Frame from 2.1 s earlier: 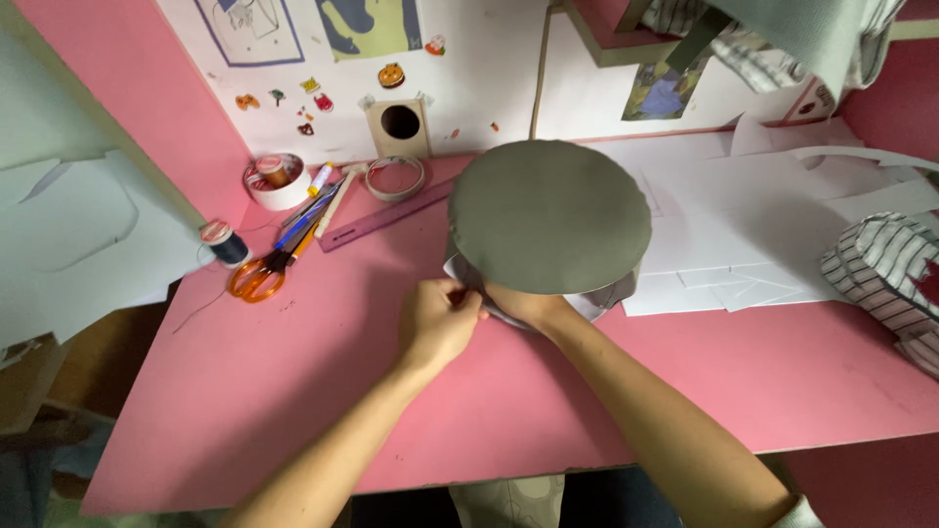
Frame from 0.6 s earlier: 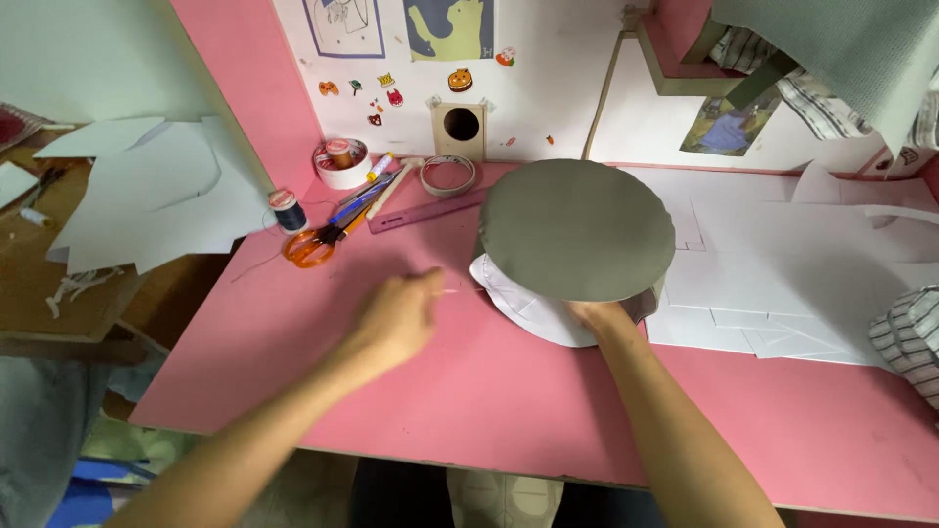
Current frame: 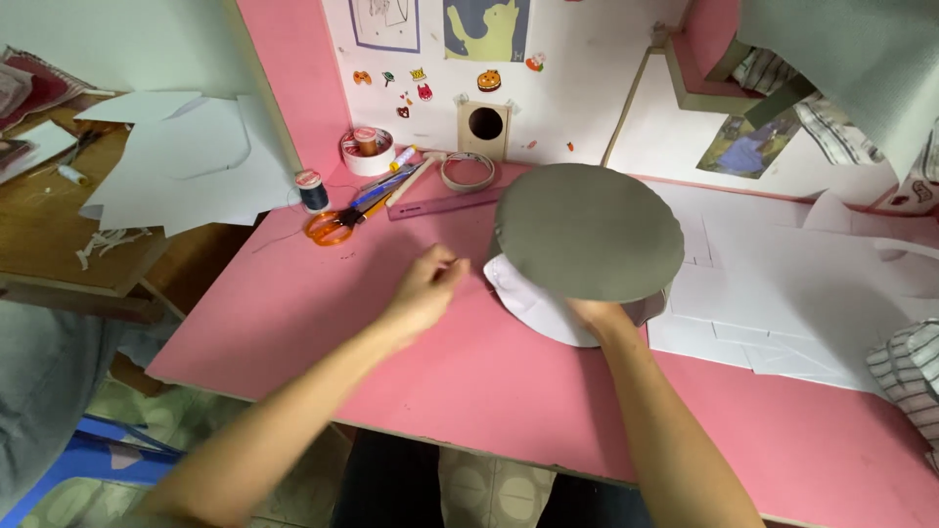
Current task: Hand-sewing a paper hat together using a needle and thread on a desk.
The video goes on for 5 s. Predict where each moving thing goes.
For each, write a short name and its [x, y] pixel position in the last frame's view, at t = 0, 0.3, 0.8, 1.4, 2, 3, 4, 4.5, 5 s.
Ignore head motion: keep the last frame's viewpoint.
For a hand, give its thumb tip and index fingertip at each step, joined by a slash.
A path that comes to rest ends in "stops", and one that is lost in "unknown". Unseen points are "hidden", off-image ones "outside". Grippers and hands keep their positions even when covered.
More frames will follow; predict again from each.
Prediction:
sewing needle with thread: [461, 265] [404, 285] [417, 303] [405, 308] [412, 320] [489, 300] [493, 290] stops
left hand: [464, 262]/[460, 274] [403, 290]/[403, 298] [409, 305]/[388, 326] [403, 310]/[371, 335] [410, 323]/[371, 351] [485, 308]/[476, 258] [474, 295]/[484, 294] [477, 294]/[485, 293] [484, 297]/[483, 299]
right hand: [553, 259]/[548, 252] [529, 269]/[525, 264] [521, 284]/[524, 281] [498, 305]/[501, 298] [493, 293]/[525, 307] [499, 300]/[492, 285] [509, 281]/[509, 279] [544, 317]/[542, 318] [522, 303]/[523, 312]

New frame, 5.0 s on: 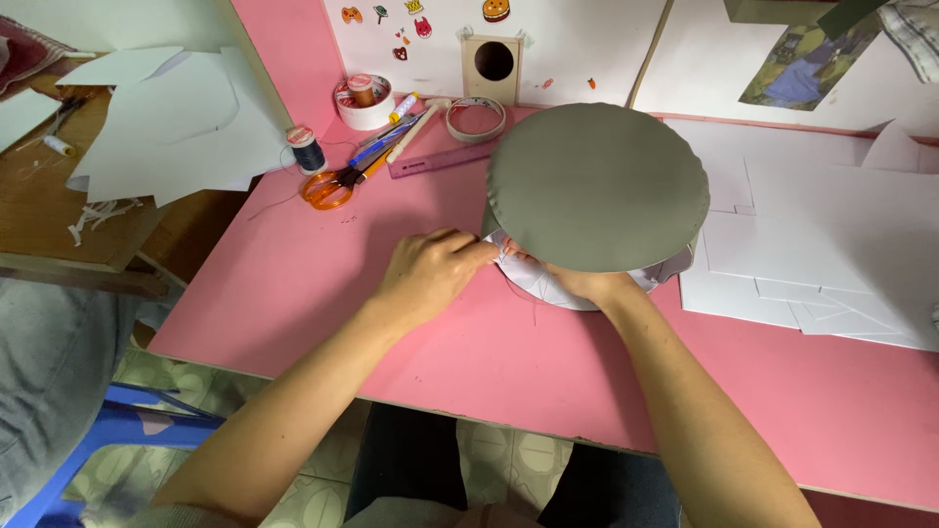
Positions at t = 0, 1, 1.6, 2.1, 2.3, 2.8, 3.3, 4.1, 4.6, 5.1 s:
olive-green paper hat with white lining: [596, 207] [590, 207] [595, 208] [600, 204] [599, 203] [595, 208] [662, 166] [538, 80] [607, 89] [596, 87]
sewing needle with thread: [500, 251] [495, 263] [506, 276] [512, 277] [517, 265] [499, 260] [587, 201] [629, 133] [553, 161] [548, 167]
left hand: [489, 255]/[489, 258] [491, 265]/[483, 269] [507, 282]/[510, 280] [515, 279]/[502, 282] [513, 272]/[499, 277] [487, 266]/[492, 260] [572, 199]/[571, 192] [524, 156]/[517, 157] [539, 177]/[537, 180] [541, 170]/[542, 173]
right hand: [533, 259]/[534, 268] [502, 227]/[515, 254] [493, 232]/[507, 258] [494, 242]/[502, 255] [495, 240]/[490, 252] [499, 232]/[515, 242] [593, 186]/[582, 183] [632, 140]/[636, 129] [582, 155]/[564, 144] [567, 179]/[546, 172]

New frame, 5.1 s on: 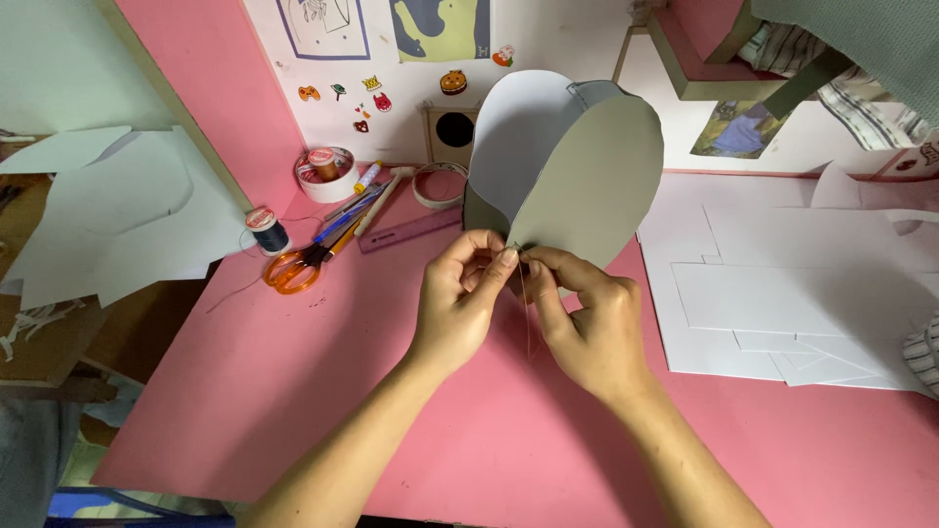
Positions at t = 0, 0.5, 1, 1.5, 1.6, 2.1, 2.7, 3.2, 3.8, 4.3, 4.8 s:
olive-green paper hat with white lining: [560, 173] [564, 175] [569, 180] [567, 178] [567, 178] [565, 177] [575, 180] [570, 172] [561, 172] [528, 169] [535, 170]
sewing needle with thread: [521, 255] [523, 256] [522, 257] [518, 256] [517, 256] [515, 258] [516, 260] [559, 248] [546, 256] [564, 249] [556, 253]
left hand: [514, 252]/[514, 255] [510, 256]/[510, 255] [497, 250]/[502, 252] [500, 248]/[505, 252] [500, 249]/[505, 253] [500, 250]/[506, 256] [500, 252]/[505, 252] [536, 270]/[552, 251] [535, 265]/[537, 248] [564, 268]/[556, 247] [554, 274]/[543, 236]
right hand: [541, 267]/[519, 261] [541, 264]/[522, 259] [540, 266]/[517, 258] [539, 267]/[517, 262] [540, 267]/[515, 263] [538, 270]/[516, 262] [537, 270]/[510, 268] [570, 244]/[548, 247] [556, 250]/[533, 264] [574, 237]/[574, 228] [563, 252]/[561, 224]

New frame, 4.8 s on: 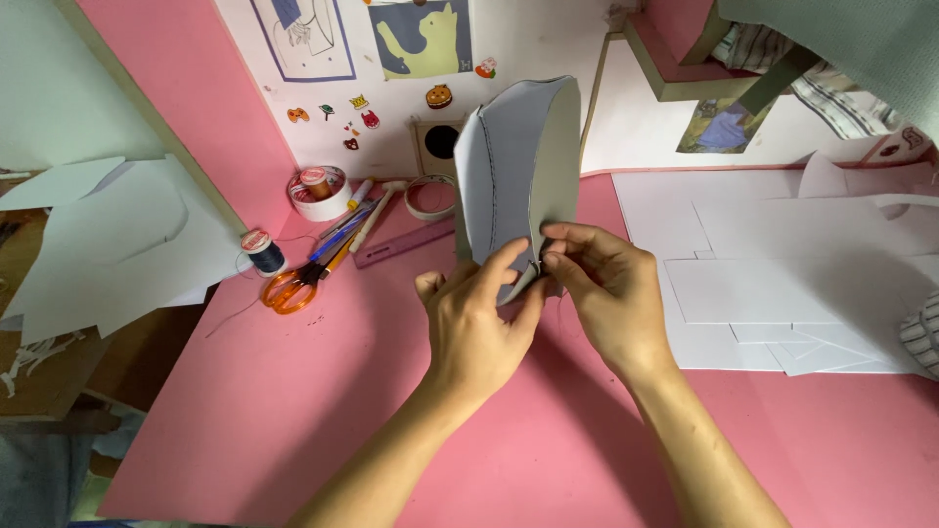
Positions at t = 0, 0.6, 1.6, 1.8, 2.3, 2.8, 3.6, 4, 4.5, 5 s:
olive-green paper hat with white lining: [516, 180] [504, 178] [518, 180] [511, 180] [500, 177] [497, 178] [508, 180] [510, 178] [508, 178] [501, 179]
left hand: [542, 282]/[528, 245] [533, 269]/[524, 243] [526, 277]/[538, 251] [527, 279]/[533, 250] [527, 280]/[523, 271] [518, 281]/[525, 269] [538, 277]/[531, 252] [532, 279]/[528, 264] [526, 281]/[532, 271] [524, 283]/[529, 268]
right hand: [549, 260]/[545, 232] [553, 249]/[561, 223] [554, 250]/[559, 246] [554, 249]/[559, 245] [564, 245]/[566, 244] [558, 242]/[560, 243] [548, 247]/[552, 247] [560, 242]/[564, 243] [557, 241]/[560, 242] [544, 258]/[547, 259]

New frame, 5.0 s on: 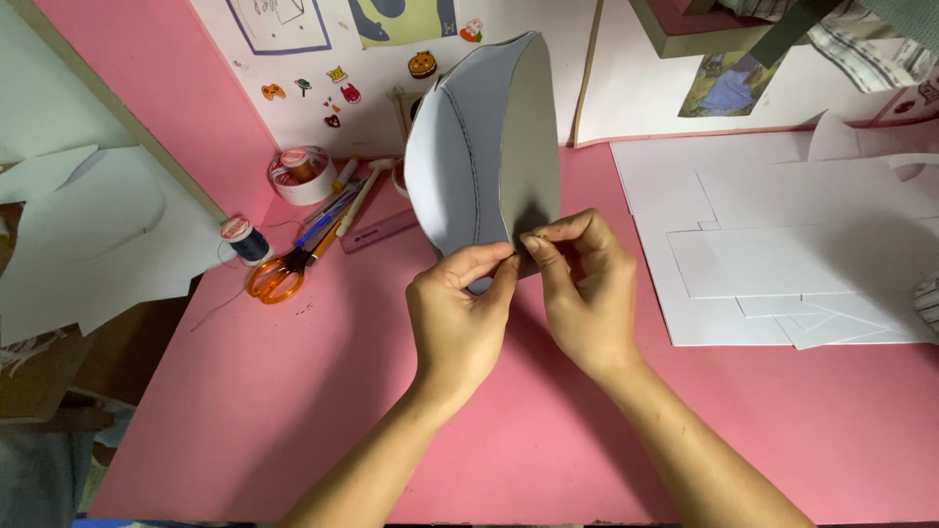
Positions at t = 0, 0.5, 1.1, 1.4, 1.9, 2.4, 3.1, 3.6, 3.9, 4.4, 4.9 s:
olive-green paper hat with white lining: [486, 151] [494, 149] [516, 159] [516, 159] [514, 159] [516, 158] [510, 157] [507, 157] [510, 150] [494, 151] [448, 155]
sewing needle with thread: [524, 239] [527, 237] [516, 246] [515, 248] [513, 252] [512, 247] [504, 257] [504, 259] [514, 240] [516, 249] [530, 237]
left hand: [515, 265]/[519, 248] [518, 267]/[492, 268] [495, 264]/[470, 246] [497, 263]/[473, 251] [491, 265]/[467, 248] [489, 260]/[463, 245] [487, 265]/[474, 255] [489, 264]/[481, 294] [504, 252]/[491, 248] [500, 257]/[480, 279] [503, 253]/[485, 264]
right hand: [535, 236]/[539, 237] [536, 233]/[545, 226] [519, 247]/[510, 241] [525, 252]/[509, 246] [530, 246]/[512, 245] [529, 240]/[516, 240] [527, 252]/[512, 252] [519, 257]/[509, 252] [528, 233]/[515, 231] [527, 242]/[516, 252] [541, 228]/[527, 233]

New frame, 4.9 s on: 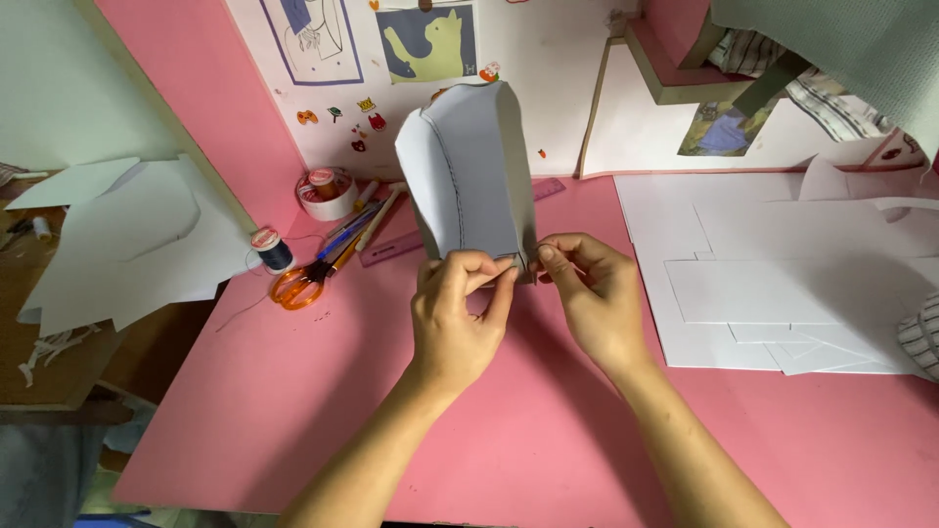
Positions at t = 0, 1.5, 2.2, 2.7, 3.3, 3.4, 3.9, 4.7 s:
olive-green paper hat with white lining: [467, 180] [506, 246] [516, 240] [517, 239] [503, 237] [491, 237] [480, 221] [483, 219]
sewing needle with thread: [536, 257] [494, 322] [462, 335] [472, 316] [552, 266] [586, 243] [611, 233] [477, 307]
left hand: [511, 269]/[495, 277] [403, 253]/[414, 248] [428, 297]/[430, 304] [433, 291]/[440, 301] [412, 277]/[422, 286] [405, 277]/[416, 287] [410, 282]/[417, 293] [424, 283]/[432, 283]
right hand: [546, 248]/[533, 252] [503, 324]/[497, 309] [468, 340]/[458, 328] [473, 314]/[470, 318] [555, 278]/[546, 270] [601, 256]/[588, 245] [619, 237]/[612, 236] [484, 307]/[477, 300]

